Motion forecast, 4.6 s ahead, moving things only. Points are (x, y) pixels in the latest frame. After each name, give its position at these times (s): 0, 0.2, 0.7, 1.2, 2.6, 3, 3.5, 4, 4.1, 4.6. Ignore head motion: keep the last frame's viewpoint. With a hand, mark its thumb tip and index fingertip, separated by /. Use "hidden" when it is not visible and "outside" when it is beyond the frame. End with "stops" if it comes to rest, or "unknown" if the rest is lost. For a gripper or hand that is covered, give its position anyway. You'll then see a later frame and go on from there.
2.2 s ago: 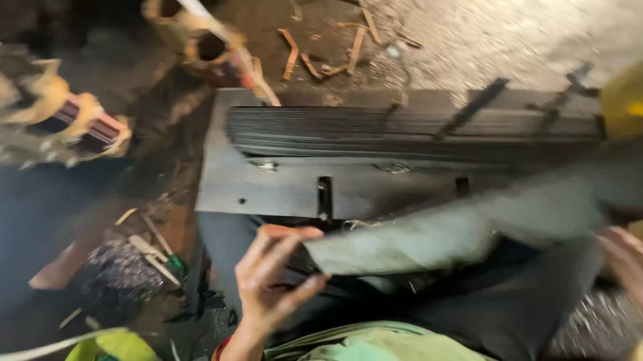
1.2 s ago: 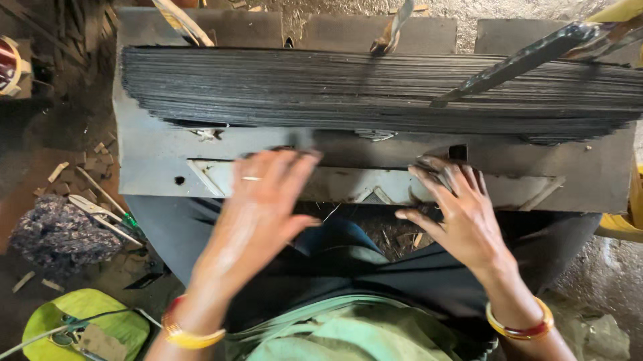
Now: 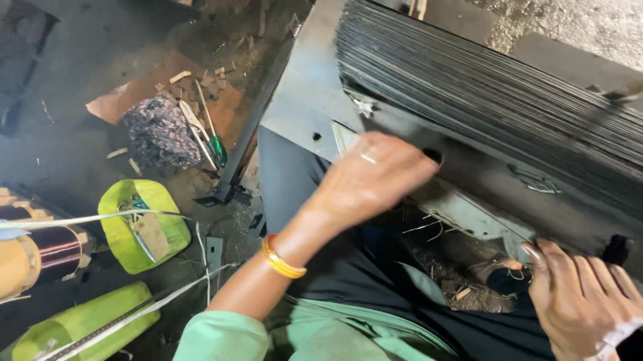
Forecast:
thin grey metal strip: (512, 229) (504, 213) (552, 183) (552, 183) (538, 179) (536, 183) (534, 183) (537, 181) (528, 176) (531, 189)
left hand: (405, 182)/(422, 165) (325, 119)/(324, 107) (346, 97)/(326, 82) (337, 106)/(321, 95) (347, 102)/(338, 77) (345, 96)/(341, 74) (348, 81)/(339, 78) (345, 82)/(336, 78) (344, 85)/(333, 75) (362, 87)/(353, 81)
right hand: (540, 252)/(550, 250) (534, 242)/(546, 238) (573, 239)/(587, 228) (572, 234)/(582, 225) (554, 238)/(569, 231) (550, 236)/(566, 229) (546, 226)/(560, 218) (559, 224)/(567, 207) (556, 217)/(564, 202) (562, 214)/(569, 218)

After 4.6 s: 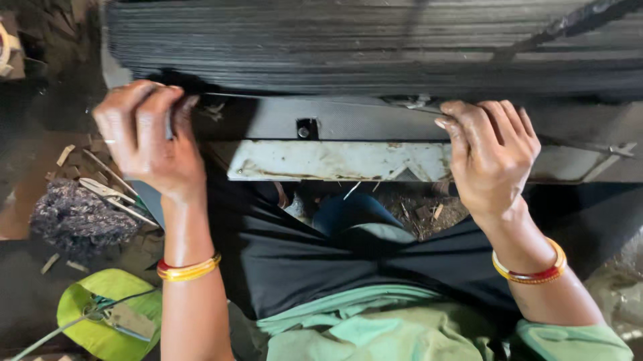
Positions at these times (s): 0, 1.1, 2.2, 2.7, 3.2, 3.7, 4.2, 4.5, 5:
thin grey metal strip: (402, 106) (414, 94) (414, 99) (416, 99) (417, 99) (414, 94) (407, 93) (408, 100) (414, 96)
knife with dark taped handle: (568, 24) (568, 24) (545, 141) (544, 132) (575, 124) (530, 22) (539, 16) stops
left hand: (194, 86)/(175, 87) (316, 113)/(307, 97) (376, 100)/(378, 92) (379, 100)/(375, 100) (373, 101)/(382, 98) (279, 99)/(272, 92) (264, 105)/(262, 107) (269, 105)/(264, 109) (268, 111)/(273, 105)
right hand: (445, 114)/(451, 114) (466, 88)/(473, 98) (506, 129)/(546, 119) (506, 119)/(542, 112) (544, 138)/(551, 132) (563, 25)/outside (527, 105)/(525, 107) (536, 116)/(529, 113) (543, 121)/(539, 121)

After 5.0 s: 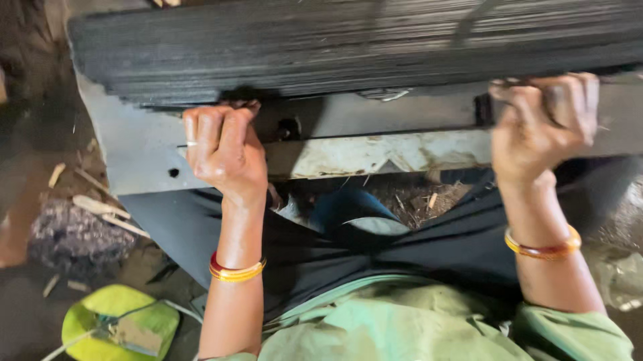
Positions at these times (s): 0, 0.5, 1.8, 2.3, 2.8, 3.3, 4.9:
thin grey metal strip: hidden hidden (425, 138) (439, 109) (399, 130) (371, 138) (447, 95)
left hand: (248, 114)/(251, 108) (307, 127)/(302, 109) (354, 146)/(356, 138) (359, 128)/(359, 118) (323, 162)/(326, 154) (283, 178)/(277, 171) (375, 108)/(389, 89)
right hand: (519, 103)/(515, 103) (443, 131)/(453, 105) (624, 101)/(626, 98) outside (622, 115)/outside (529, 121)/(572, 90) outside

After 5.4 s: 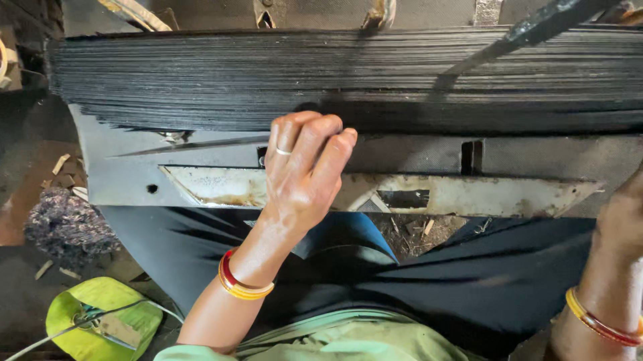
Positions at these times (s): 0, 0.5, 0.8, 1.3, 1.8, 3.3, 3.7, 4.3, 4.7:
thin grey metal strip: (387, 134) (380, 128) (376, 125) (380, 124) (374, 125) hidden hidden hidden hidden
thin grey metal strip: hidden hidden hidden hidden hidden hidden (376, 179) (330, 160) (327, 131)
left hand: (346, 138)/(349, 131) (342, 149)/(350, 137) (345, 154)/(352, 137) (339, 140)/(352, 116) (254, 144)/(257, 126) (359, 212)/(347, 160) (339, 193)/(352, 174) (112, 137)/(89, 132) (106, 116)/(86, 121)

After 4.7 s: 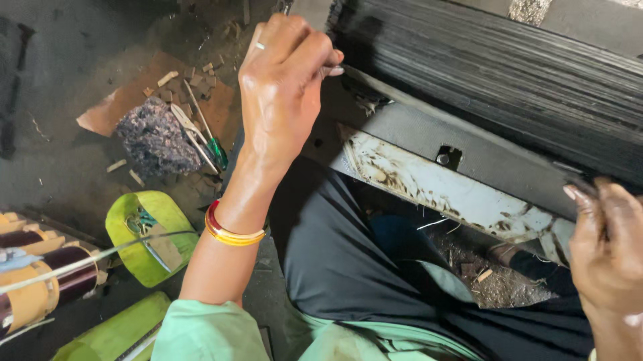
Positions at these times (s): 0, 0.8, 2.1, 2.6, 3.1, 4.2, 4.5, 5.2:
thin grey metal strip: (548, 165) (562, 183) (554, 183) (559, 170) (584, 187) (607, 197) (615, 204) (597, 194)
left hand: (332, 67)/(322, 66) (320, 82)/(301, 60) (351, 86)/(337, 76) (345, 90)/(322, 75) (350, 81)/(346, 91) (531, 173)/(542, 165) (540, 172)/(550, 163) (532, 177)/(542, 171)
right hand: (584, 210)/(598, 199) (591, 231)/(607, 220) (577, 226)/(590, 215) (596, 212)/(600, 192) (630, 219)/outside outside outside outside

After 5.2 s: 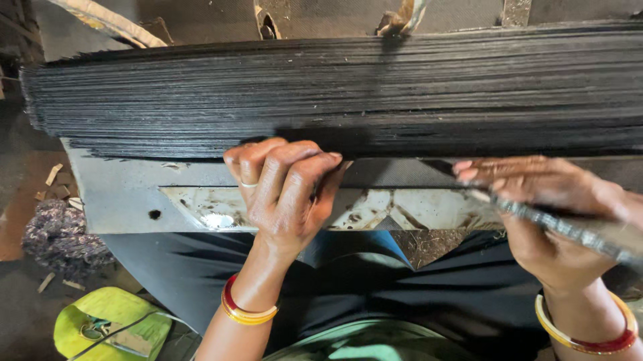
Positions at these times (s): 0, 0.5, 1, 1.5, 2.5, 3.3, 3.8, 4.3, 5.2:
thin grey metal strip: hidden hidden hidden hidden hidden (400, 199) (417, 203) (426, 178) (369, 178)
knife with dark taped handle: (543, 219) (529, 250) outside (624, 26) stops
left hand: (344, 160)/(332, 159) (344, 161)/(337, 163) (256, 158)/(259, 154) (216, 151)/(212, 159) (330, 204)/(328, 190) (351, 214)/(365, 198) (363, 204)/(366, 199) (355, 196)/(356, 187) (279, 226)/(263, 217)
right hand: (495, 189)/(510, 188) (511, 225)/(497, 214) (608, 86)/outside (487, 161)/(492, 157) (444, 198)/(447, 181) (416, 217)/(430, 189) outside outside (552, 201)/(642, 165)

